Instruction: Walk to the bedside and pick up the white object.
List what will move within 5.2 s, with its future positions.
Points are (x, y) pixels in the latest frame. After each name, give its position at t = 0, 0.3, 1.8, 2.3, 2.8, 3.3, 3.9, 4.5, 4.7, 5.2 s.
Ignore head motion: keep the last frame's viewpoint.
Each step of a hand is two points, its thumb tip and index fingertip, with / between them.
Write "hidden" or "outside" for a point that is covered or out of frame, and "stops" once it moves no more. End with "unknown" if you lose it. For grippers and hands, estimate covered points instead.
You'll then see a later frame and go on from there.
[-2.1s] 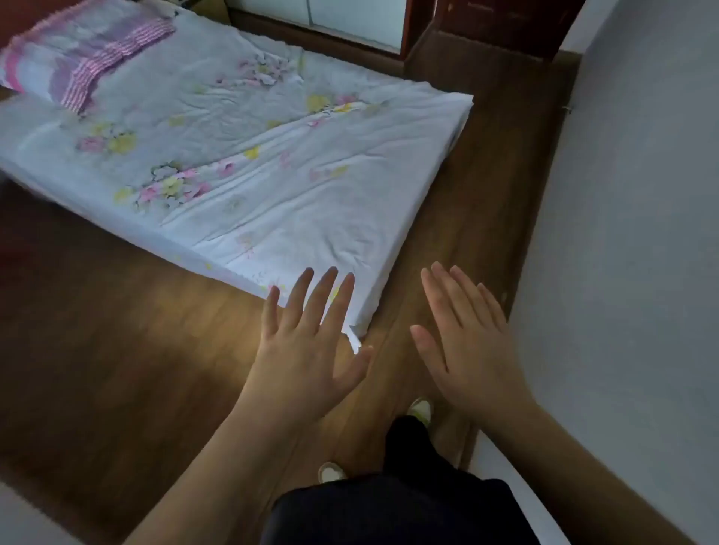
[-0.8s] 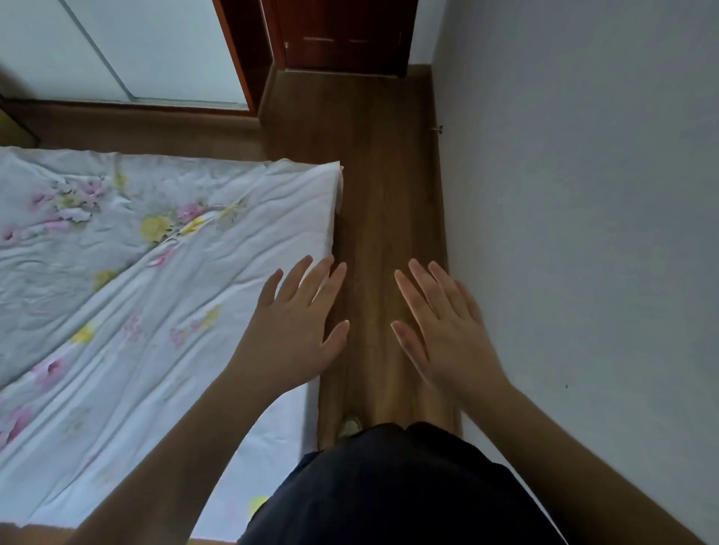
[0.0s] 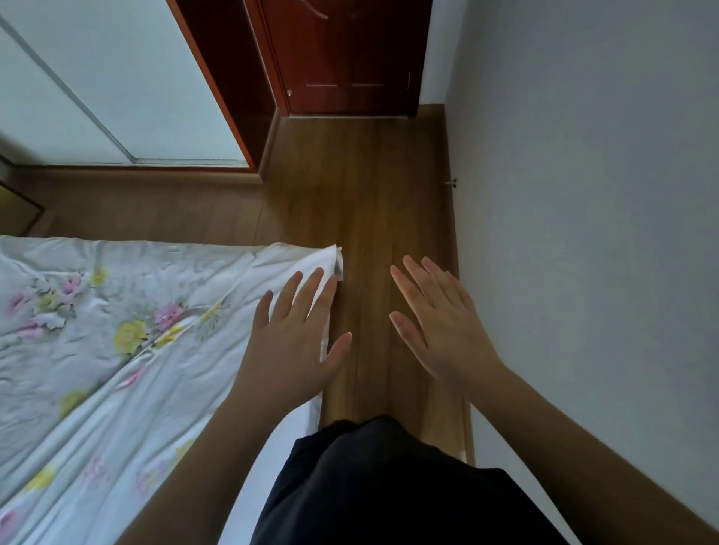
left hand: (349, 331)/(331, 280) (351, 232)/(335, 202) (286, 18)/(258, 13) (179, 25)/(150, 30) (105, 18)/(76, 26) (34, 35)/(3, 44) outside outside outside outside
right hand: (392, 310)/(394, 268) (389, 224)/(395, 194) (296, 10)/outside (183, 3)/outside (99, 3)/(81, 3) (28, 23)/(11, 25) outside outside outside outside

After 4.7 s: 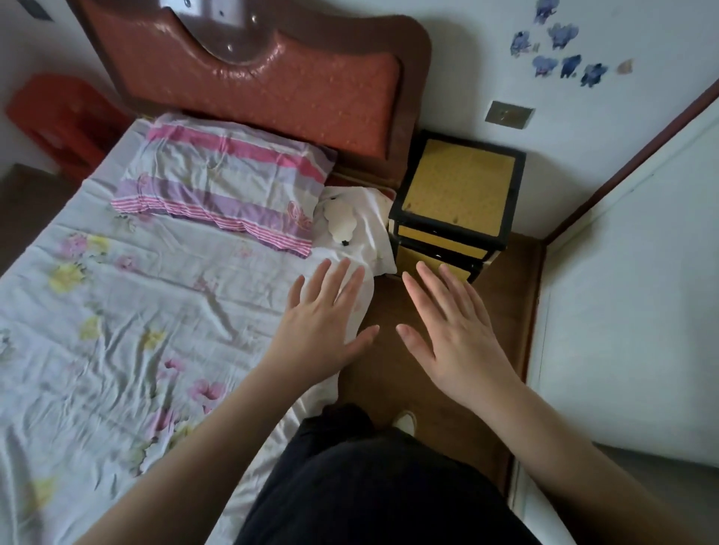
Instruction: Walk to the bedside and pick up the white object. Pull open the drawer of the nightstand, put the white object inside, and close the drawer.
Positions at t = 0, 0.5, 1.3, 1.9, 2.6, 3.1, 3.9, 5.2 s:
white eye mask with black strap: (340, 221) (340, 221) (340, 221) (340, 219) (332, 186) (298, 135) (283, 138) (472, 173)
left hand: (378, 325)/(359, 266) (326, 216)/(304, 174) (326, 182)/(312, 164) (332, 229)/(322, 213) (334, 207)/(317, 188) (321, 162)/(285, 130) (293, 138)/(291, 139) (432, 191)/(432, 174)
right hand: (401, 324)/(409, 275) (344, 207)/(346, 177) (329, 176)/(330, 160) (346, 220)/(356, 217) (336, 183)/(341, 187) (301, 140)/(300, 127) (317, 83)/(311, 114) (487, 197)/(479, 158)

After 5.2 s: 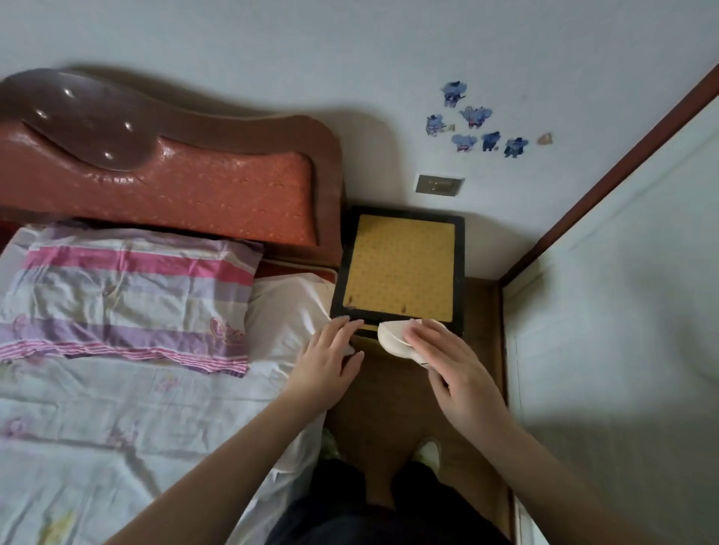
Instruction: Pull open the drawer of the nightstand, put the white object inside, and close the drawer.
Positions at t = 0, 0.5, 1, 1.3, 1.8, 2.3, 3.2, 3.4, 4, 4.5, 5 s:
white eye mask with black strap: (404, 339) (453, 328) (432, 333) (433, 339) (431, 331) (413, 349) (424, 341) (423, 339) (425, 341) (425, 341) hidden
yellow and black nightstand drawer: (373, 329) (373, 329) (373, 329) (373, 329) (396, 327) (393, 340) (387, 350) (387, 350) (387, 350) (390, 350) (397, 332)
left hand: (362, 352)/(360, 319) (391, 382)/(394, 342) (386, 361)/(387, 333) (384, 349)/(381, 341) (388, 345)/(390, 339) (390, 364)/(394, 365) (378, 383)/(381, 374) (378, 384)/(381, 376) (373, 372)/(379, 370) (346, 352)/(377, 361) (354, 325)/(381, 333)
right hand: (428, 363)/(409, 326) (456, 354)/(444, 328) (436, 356)/(426, 332) (437, 362)/(428, 339) (435, 350)/(426, 327) (415, 370)/(408, 346) (426, 358)/(413, 345) (425, 350)/(414, 336) (413, 356)/(418, 347) (444, 370)/(423, 373) (460, 341)/(430, 339)

